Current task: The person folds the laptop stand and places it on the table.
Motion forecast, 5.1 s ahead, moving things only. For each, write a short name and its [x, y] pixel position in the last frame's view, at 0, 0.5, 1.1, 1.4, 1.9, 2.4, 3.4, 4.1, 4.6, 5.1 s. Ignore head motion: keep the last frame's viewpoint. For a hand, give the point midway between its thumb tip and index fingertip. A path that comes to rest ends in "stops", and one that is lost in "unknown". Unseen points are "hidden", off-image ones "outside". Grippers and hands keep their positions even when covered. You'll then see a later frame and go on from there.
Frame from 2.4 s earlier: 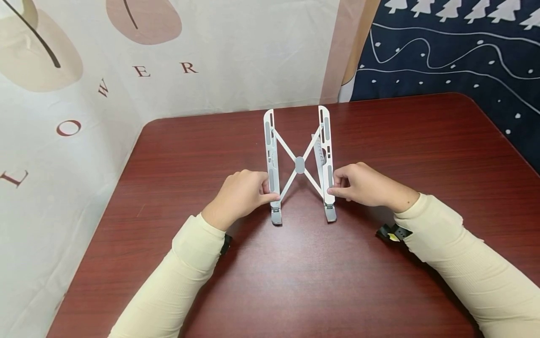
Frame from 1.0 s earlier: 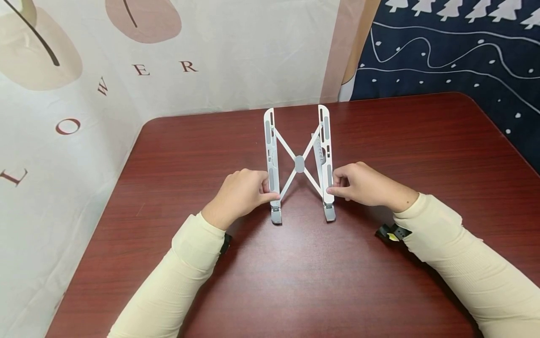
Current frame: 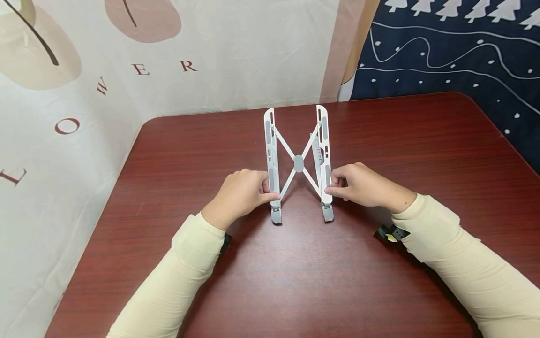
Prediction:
left hand: [264, 197] [265, 197] [266, 198] [266, 198] [266, 198] [267, 198] [268, 199] [268, 200] [270, 202] [273, 204]
right hand: [326, 193] [325, 193] [325, 193] [325, 194] [324, 194] [323, 193] [321, 196] [320, 205] stops

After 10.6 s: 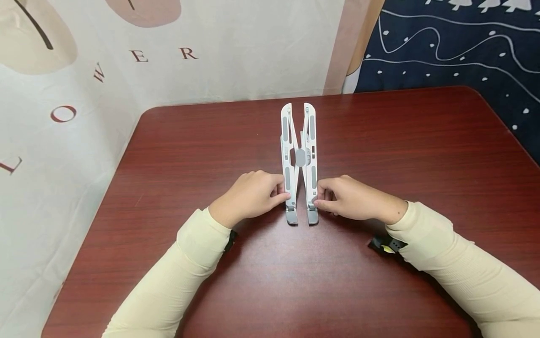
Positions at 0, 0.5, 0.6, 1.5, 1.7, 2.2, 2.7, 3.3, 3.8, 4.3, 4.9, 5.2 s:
right hand: [311, 204] [312, 204] [312, 204] [311, 206] [311, 206] [311, 207] [311, 210] [316, 208] [314, 189] [312, 139] [304, 123] [302, 125]

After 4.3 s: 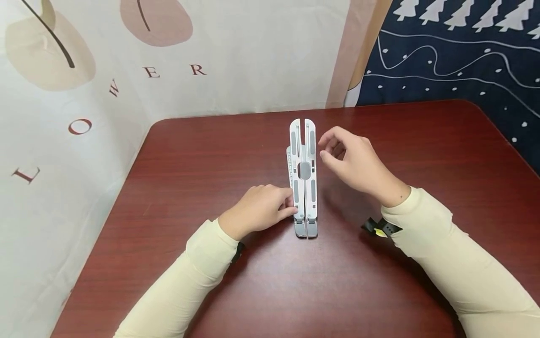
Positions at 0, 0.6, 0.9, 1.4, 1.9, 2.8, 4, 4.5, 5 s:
left hand: [285, 212] [286, 210] [286, 204] [287, 204] [288, 203] [293, 204] [292, 206] [290, 204] [285, 200]
right hand: [315, 150] [308, 135] [306, 137] [302, 136] [301, 137] [302, 134] [305, 136] stops

